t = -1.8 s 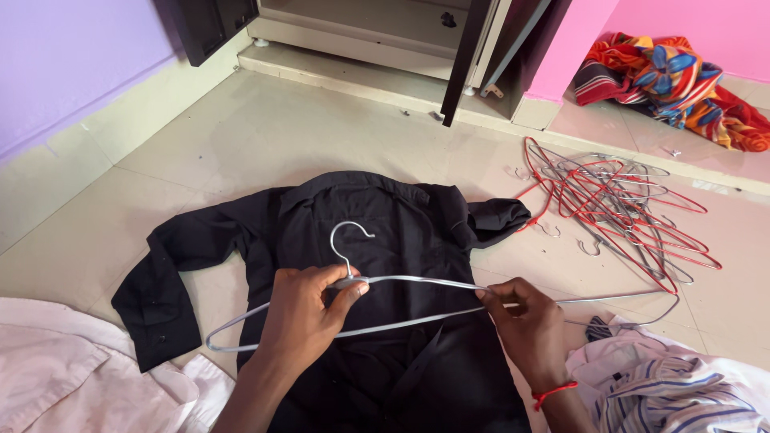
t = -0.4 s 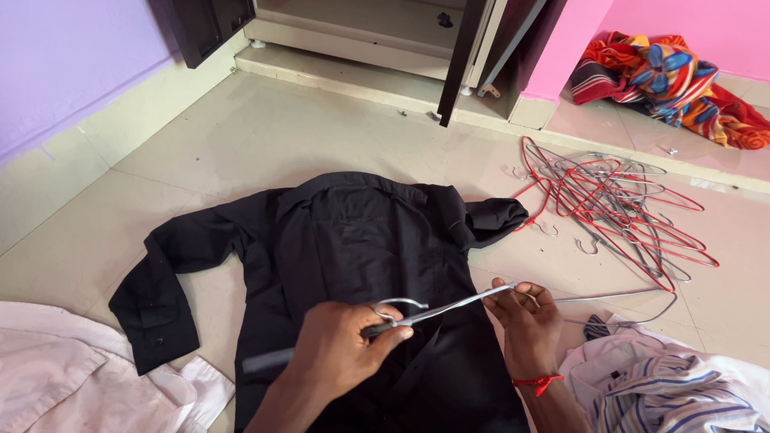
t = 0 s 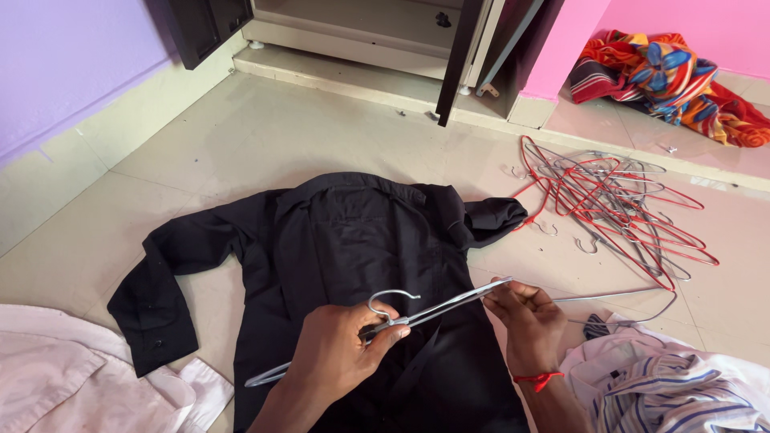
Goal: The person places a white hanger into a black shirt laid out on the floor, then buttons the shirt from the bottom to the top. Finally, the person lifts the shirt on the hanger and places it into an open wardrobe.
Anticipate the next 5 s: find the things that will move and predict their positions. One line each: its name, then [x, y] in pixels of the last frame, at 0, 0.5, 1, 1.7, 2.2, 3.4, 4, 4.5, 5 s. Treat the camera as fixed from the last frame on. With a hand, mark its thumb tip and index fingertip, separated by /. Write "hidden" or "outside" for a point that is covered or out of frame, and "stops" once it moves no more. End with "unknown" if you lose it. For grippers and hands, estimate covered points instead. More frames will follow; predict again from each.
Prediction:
white wire hanger: [387, 328] [354, 298] [375, 312] [387, 322] [395, 330] [384, 320] [383, 319] [384, 308] [425, 263]
left hand: [406, 329]/[395, 320] [370, 290]/[353, 276] [385, 311]/[369, 315] [401, 321]/[384, 323] [406, 332]/[383, 338] [392, 320]/[380, 311] [392, 323]/[381, 312] [389, 314]/[367, 300] [312, 268]/[308, 265]
right hand: [505, 286]/[506, 284] [484, 296]/[481, 295] [482, 289]/[494, 283] [428, 323]/[430, 305] [416, 325]/[414, 318] [435, 318]/[431, 309] [439, 315]/[438, 304] [466, 300]/[470, 290] [510, 280]/[518, 275]

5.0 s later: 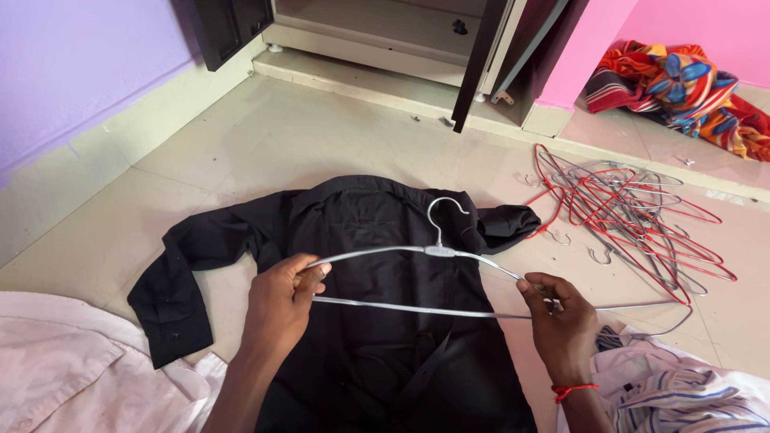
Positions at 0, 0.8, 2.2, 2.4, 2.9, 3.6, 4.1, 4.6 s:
white wire hanger: [438, 265] [375, 294] [339, 320] [361, 333] [420, 330] [377, 286] [362, 280] [351, 278]
left hand: [328, 265]/[323, 262] [347, 286]/[335, 283] [301, 251]/[317, 285] [330, 255]/[347, 286] [385, 322]/[392, 336] [351, 277]/[351, 273] [336, 270]/[338, 263] [326, 268]/[327, 260]
right hand: [523, 284]/[531, 279] [473, 301]/[464, 307] [429, 327]/[419, 313] [449, 316]/[439, 305] [530, 290]/[542, 276] [519, 284]/[509, 272] [506, 291]/[501, 289] [507, 293]/[499, 297]

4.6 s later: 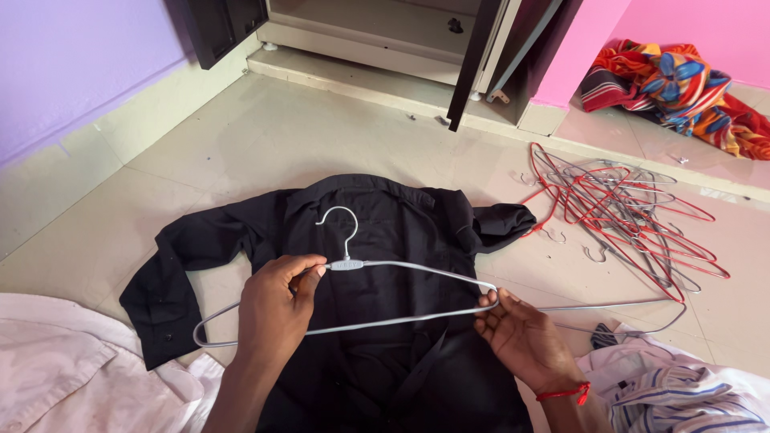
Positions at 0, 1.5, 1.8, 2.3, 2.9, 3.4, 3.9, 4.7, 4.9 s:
white wire hanger: [348, 279] [372, 279] [378, 282] [383, 282] [383, 284] [420, 266] [433, 280] [477, 236] [473, 238]
left hand: [323, 269]/[324, 262] [345, 273]/[346, 263] [350, 280]/[351, 270] [355, 280]/[356, 270] [354, 282]/[355, 273] [355, 281]/[352, 275] [359, 284]/[371, 292] [306, 252]/[318, 252] [316, 258]/[316, 254]
right hand: [505, 293]/[497, 298] [534, 287]/[529, 283] [529, 284]/[516, 283] [531, 282]/[525, 276] [463, 312]/[462, 299] [496, 296]/[493, 285] [558, 277]/[551, 279] [602, 271]/[595, 275] [599, 272]/[594, 276]

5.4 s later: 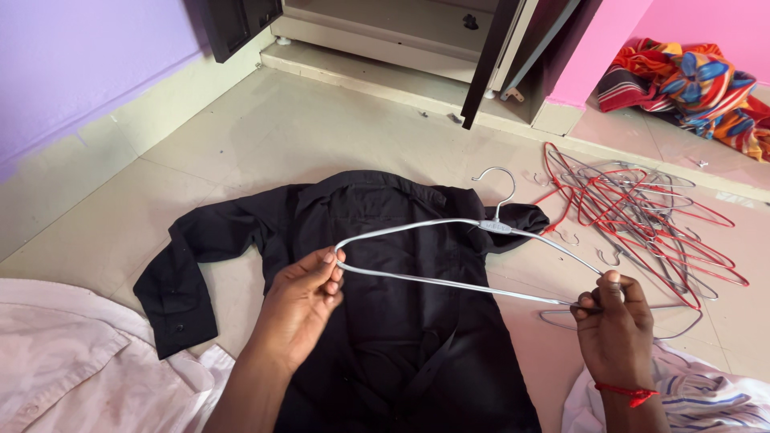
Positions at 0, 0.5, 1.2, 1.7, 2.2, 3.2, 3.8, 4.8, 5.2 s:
white wire hanger: [490, 241] [491, 243] [486, 254] [476, 253] [479, 255] [454, 245] [445, 242] [432, 246] [424, 260]
left hand: [332, 257]/[345, 259] [329, 256]/[344, 255] [335, 266]/[324, 287] [341, 268]/[336, 254] [335, 265]/[347, 264] [324, 261]/[319, 255] [337, 263]/[335, 257] [335, 269]/[326, 263] [338, 260]/[338, 256]
right hand: [613, 275]/[606, 282] [611, 275]/[605, 281] [606, 275]/[598, 280] [603, 276]/[596, 279] [608, 275]/[602, 277] [585, 274]/[575, 283] [571, 275]/[560, 284] [554, 277]/[547, 288] [548, 276]/[543, 288]

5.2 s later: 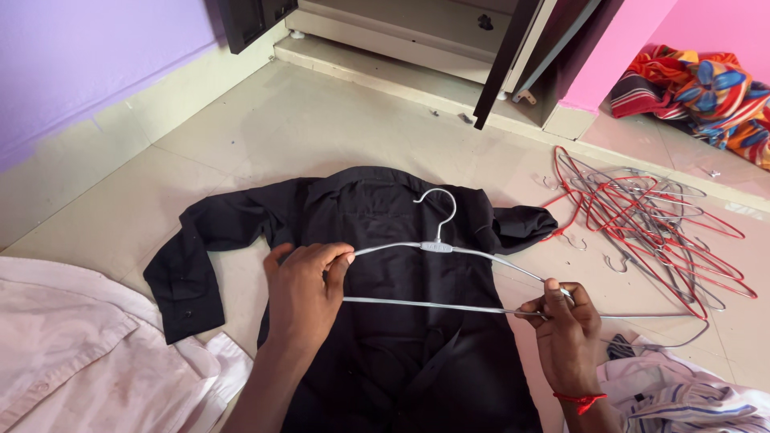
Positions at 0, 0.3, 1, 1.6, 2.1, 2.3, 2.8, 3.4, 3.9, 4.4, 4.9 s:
white wire hanger: [434, 261] [438, 267] [439, 263] [428, 272] [428, 272] [414, 275] [402, 285] [408, 281] [402, 290] [409, 284] [420, 279]
left hand: [350, 256]/[350, 252] [352, 266]/[354, 264] [362, 261]/[361, 255] [357, 270]/[358, 272] [362, 271]/[363, 272] [378, 272]/[379, 258] [379, 277]/[377, 271] [364, 270]/[368, 261] [370, 284]/[372, 279] [377, 276]/[378, 270] [367, 276]/[370, 268]
right hand: [555, 283]/[550, 294] [559, 284]/[555, 294] [556, 283]/[551, 294] [550, 286]/[546, 294] [549, 286]/[545, 294] [536, 288]/[531, 294] [521, 290]/[515, 298] [531, 288]/[526, 298] [530, 291]/[524, 300] [535, 290]/[528, 295] [545, 288]/[541, 297]

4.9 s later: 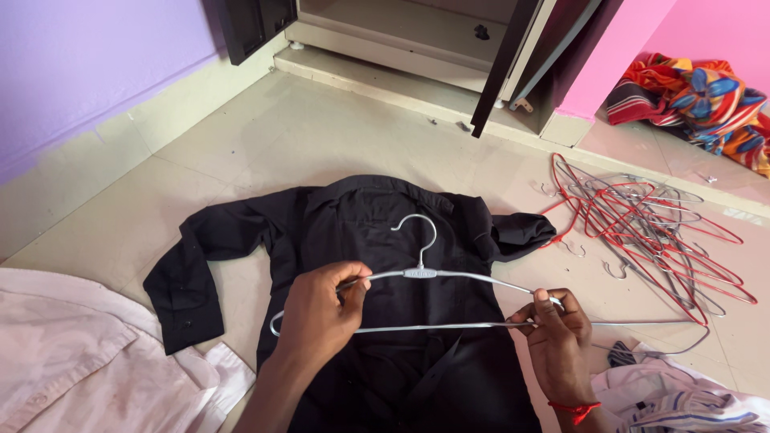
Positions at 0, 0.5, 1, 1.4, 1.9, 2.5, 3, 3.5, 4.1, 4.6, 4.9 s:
white wire hanger: [420, 285] [409, 287] [419, 280] [374, 257] [332, 234] [377, 199] [386, 187] [388, 197] stops
black long-sleeved shirt: [387, 308] [387, 308] [387, 308] [387, 308] [387, 308] [371, 284] [375, 274] [375, 272] [373, 266] stops
left hand: [367, 283]/[370, 275] [369, 281]/[369, 279] [342, 290]/[325, 295] [288, 272]/[290, 285] [281, 263]/[285, 274] [334, 208]/[331, 223] [341, 184]/[330, 190] [315, 216]/[308, 214] [352, 187]/[352, 194] [391, 310]/[403, 253] [389, 308]/[401, 253]
right hand: [544, 294]/[540, 303] [527, 298]/[519, 301] [514, 302]/[513, 302] [465, 297]/[493, 272] [411, 290]/[431, 278] [434, 307]/[435, 294] [433, 314]/[436, 296] [433, 312]/[435, 296] [428, 303]/[430, 289] [422, 301]/[432, 292] [416, 288]/[430, 290]

